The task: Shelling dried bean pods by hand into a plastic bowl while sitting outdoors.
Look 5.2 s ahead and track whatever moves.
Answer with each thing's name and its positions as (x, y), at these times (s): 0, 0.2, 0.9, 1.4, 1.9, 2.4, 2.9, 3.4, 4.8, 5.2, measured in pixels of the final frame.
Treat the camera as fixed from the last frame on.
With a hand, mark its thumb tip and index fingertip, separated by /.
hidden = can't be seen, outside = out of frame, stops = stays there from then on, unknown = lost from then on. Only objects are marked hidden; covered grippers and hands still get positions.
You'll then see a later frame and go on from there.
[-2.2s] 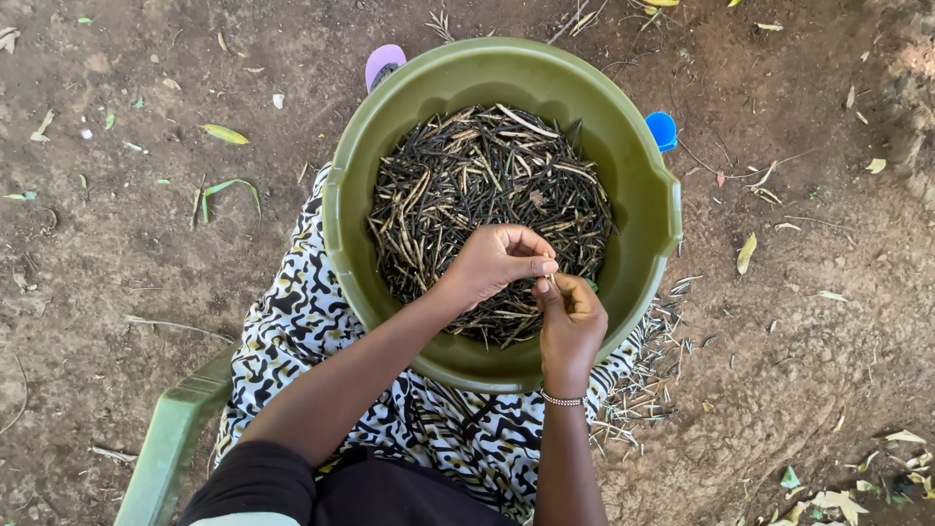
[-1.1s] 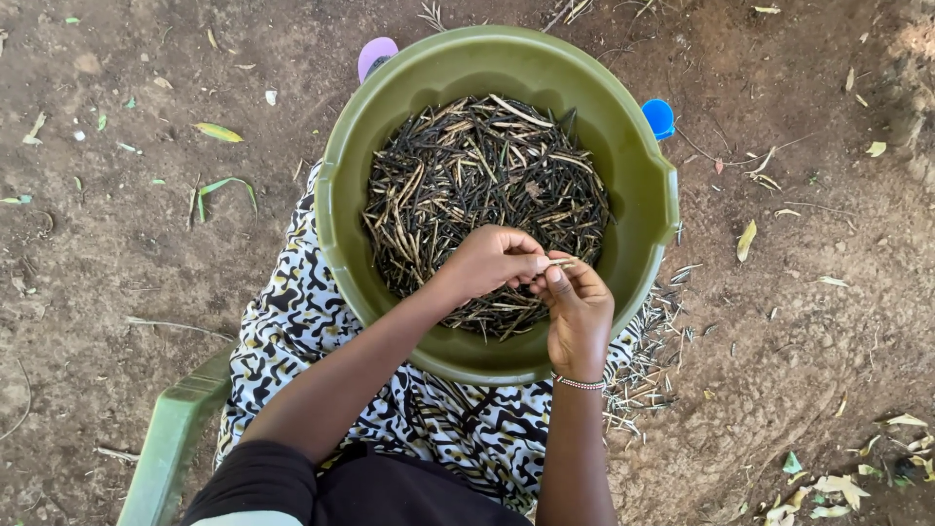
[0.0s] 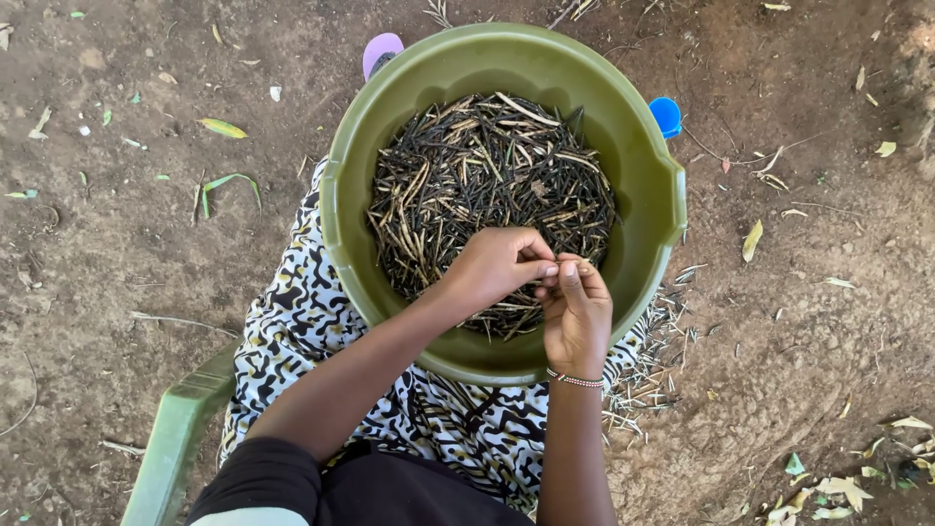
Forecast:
short tan bean pod: (570, 267) (572, 268) (568, 268) (566, 274) (675, 307) hidden hidden hidden hidden hidden
pale dried bean pod: hidden hidden hidden hidden hidden hidden hidden (578, 233) (590, 266) (590, 258)
left hand: (553, 270)/(557, 261) (553, 272)/(554, 263) (546, 256)/(551, 259) (557, 273)/(565, 268) (518, 210)/(535, 208) (529, 243)/(532, 242) (562, 182)/(566, 175) (564, 257)/(570, 244) (574, 272)/(570, 284) (565, 255)/(569, 251)
right hand: (571, 265)/(565, 259) (581, 264)/(572, 260) (566, 264)/(572, 255) (578, 268)/(567, 259) (713, 295)/(721, 289) (598, 278)/(595, 262) (509, 315)/(515, 286) (570, 270)/(577, 249) (599, 263)/(583, 251) (589, 267)/(587, 253)

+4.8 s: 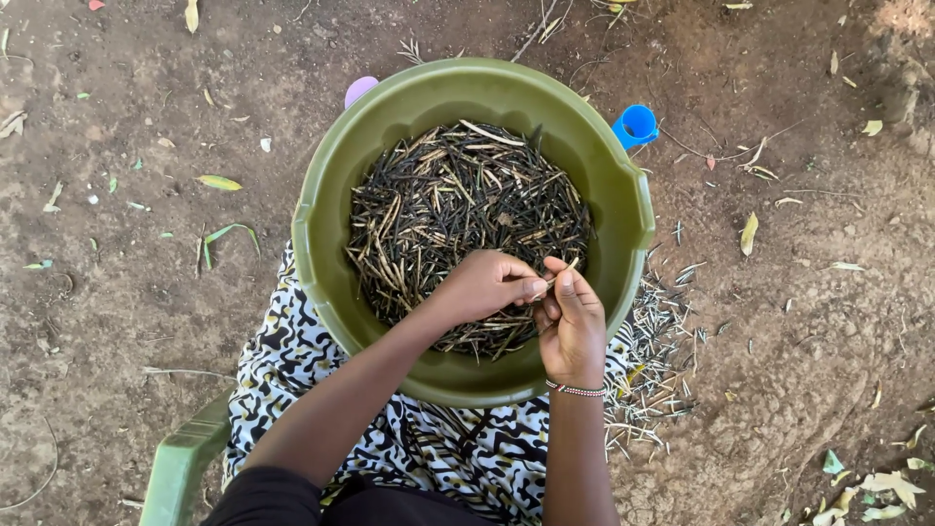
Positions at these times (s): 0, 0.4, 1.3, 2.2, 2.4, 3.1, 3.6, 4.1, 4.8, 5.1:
pale dried bean pod: (557, 276) (555, 268) (549, 266) (531, 262) (544, 267) (582, 283) (575, 286) (554, 275) (570, 291) (568, 286)
left hand: (539, 284)/(538, 296) (527, 268)/(532, 263) (524, 271)/(550, 256) (522, 271)/(531, 263) (533, 286)/(543, 271) (546, 300)/(549, 288) (541, 285)/(542, 284) (541, 271)/(545, 270) (537, 273)/(540, 278) (534, 271)/(536, 282)
right hand: (565, 272)/(550, 262) (557, 277)/(555, 263) (543, 273)/(545, 270) (540, 275)/(525, 274) (552, 272)/(529, 287) (606, 276)/(578, 270) (588, 280)/(579, 266) (570, 275)/(554, 268) (553, 275)/(546, 281) (545, 277)/(547, 287)

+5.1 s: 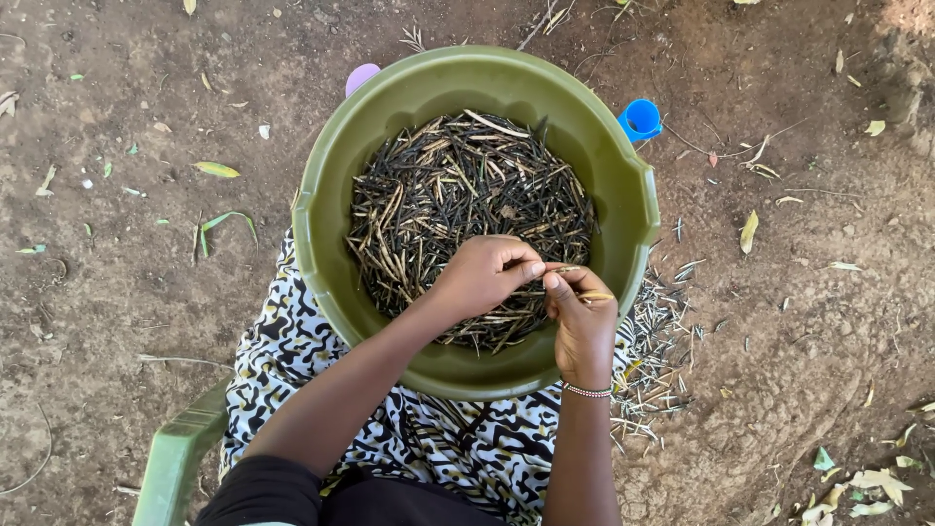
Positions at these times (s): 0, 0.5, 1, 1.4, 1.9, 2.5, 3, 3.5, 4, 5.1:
pale dried bean pod: (573, 281) (573, 283) (581, 291) (582, 290) (578, 284) (573, 281) (573, 275) (596, 272) hidden hidden
long curved cream bean pod: (497, 126) (497, 126) (497, 126) (497, 126) (497, 126) (497, 126) (497, 126) (497, 126) (497, 126) (538, 187)
left hand: (539, 264)/(541, 276) (535, 257)/(536, 272) (545, 281)/(549, 276) (542, 278)/(542, 278) (538, 267)/(544, 271) (528, 262)/(542, 258) (531, 263)/(545, 261) (537, 278)/(542, 277) (500, 290)/(496, 281) (520, 193)/(525, 186)
right hand: (549, 271)/(552, 281) (547, 270)/(551, 278) (563, 273)/(559, 270) (561, 267)/(559, 271) (552, 269)/(555, 272) (560, 268)/(558, 262) (548, 274)/(560, 248) (601, 271)/(599, 264) (693, 292)/(758, 294) (577, 276)/(599, 255)

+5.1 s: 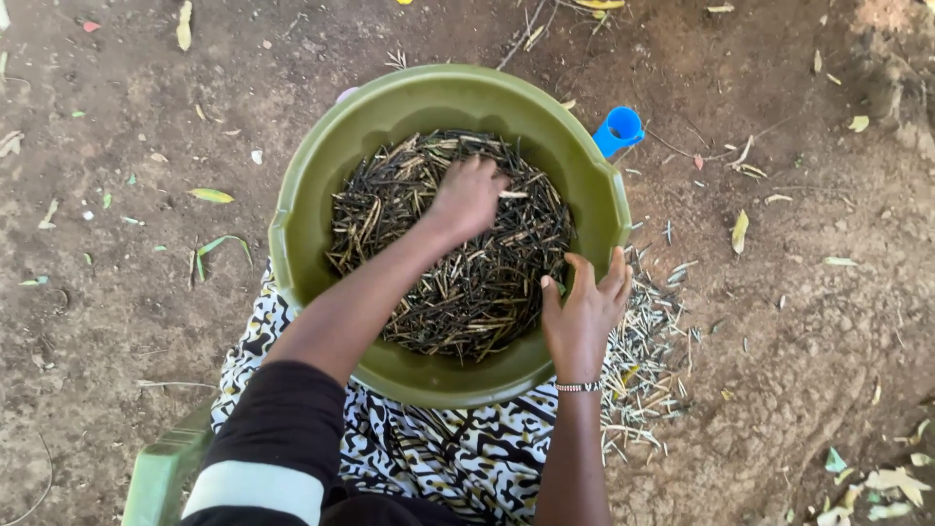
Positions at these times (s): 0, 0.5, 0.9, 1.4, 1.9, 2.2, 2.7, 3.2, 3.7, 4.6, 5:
long curved cream bean pod: (504, 194) (490, 224) (499, 258) (525, 279) (521, 282) (522, 279) (520, 276) (516, 271) (514, 272) (505, 295) (498, 298)
left hand: (494, 202)/(499, 195) (480, 231)/(476, 224) (486, 258)/(487, 260) (507, 279)/(493, 299) (508, 291)/(503, 315) (518, 280)/(522, 307) (517, 291)/(518, 298) (510, 286)/(512, 298) (513, 278)/(516, 296) (518, 305)/(517, 327) (517, 306)/(520, 332)
right hand: (548, 280)/(569, 258) (548, 268)/(554, 253) (531, 270)/(519, 261) (552, 268)/(534, 270) (545, 276)/(531, 282) (553, 273)/(535, 274) (537, 278)/(535, 274) (535, 275)/(533, 269) (537, 274)/(532, 269) (529, 298)/(523, 299) (519, 299)/(510, 298)

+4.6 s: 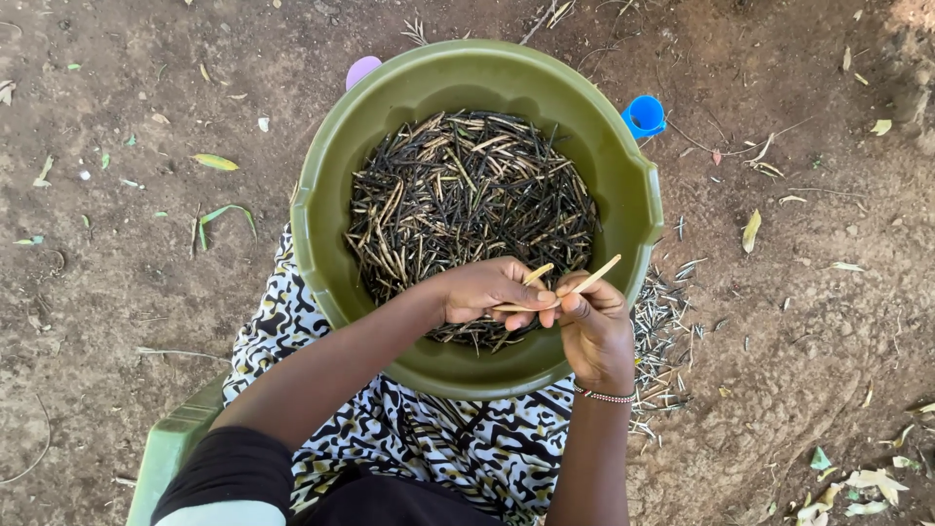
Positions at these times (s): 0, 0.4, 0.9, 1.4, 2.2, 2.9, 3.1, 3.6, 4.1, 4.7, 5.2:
long curved cream bean pod: (560, 298) (559, 302) (564, 268) (557, 268) (557, 270) (568, 282) (553, 281) (557, 265) (570, 276) (576, 269) (579, 266)
left hand: (552, 302)/(550, 325) (552, 304)/(553, 330) (547, 279)/(549, 292) (542, 270)/(546, 294) (530, 264)/(519, 288) (536, 287)/(519, 297) (525, 285)/(511, 295) (521, 270)/(509, 277) (522, 283)/(527, 293) (530, 283)/(523, 287) (528, 275)/(518, 280)
right hand: (565, 296)/(558, 296) (558, 298)/(547, 295) (561, 272)/(566, 257) (562, 272)/(565, 251) (556, 273)/(558, 261) (593, 284)/(612, 261) (582, 279)/(571, 269) (587, 271)/(587, 253) (583, 265)/(563, 266) (574, 268)/(566, 255) (575, 269)/(569, 259)

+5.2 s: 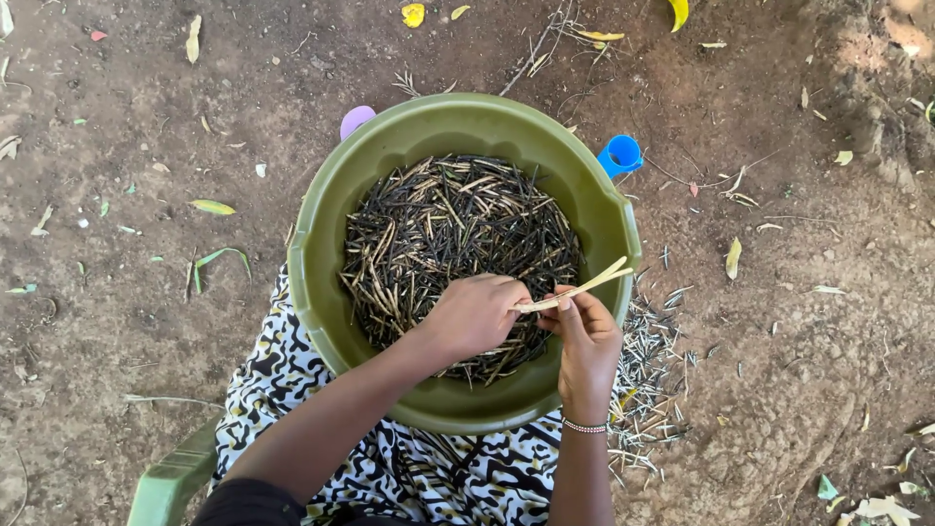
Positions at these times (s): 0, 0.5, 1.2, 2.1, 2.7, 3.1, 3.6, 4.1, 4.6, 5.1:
long curved cream bean pod: (568, 295) (567, 304) (519, 292) (536, 311) (530, 303) (544, 308) (551, 306) (541, 317) (530, 328) (502, 294)
left hand: (520, 306)/(511, 311) (520, 306)/(510, 309) (513, 294)/(503, 302) (533, 326)/(522, 319) (513, 298)/(504, 312) (516, 301)/(502, 311) (513, 300)/(511, 308) (518, 304)/(505, 321) (514, 291)/(516, 294) (500, 274)/(519, 280)
right hand: (564, 298)/(559, 288) (567, 305)/(560, 294) (662, 321)/(658, 311) (553, 310)/(547, 299) (532, 310)/(533, 289) (544, 306)/(534, 308) (566, 312)/(562, 306) (535, 314)/(530, 304) (566, 309)/(546, 311) (516, 308)/(502, 301)

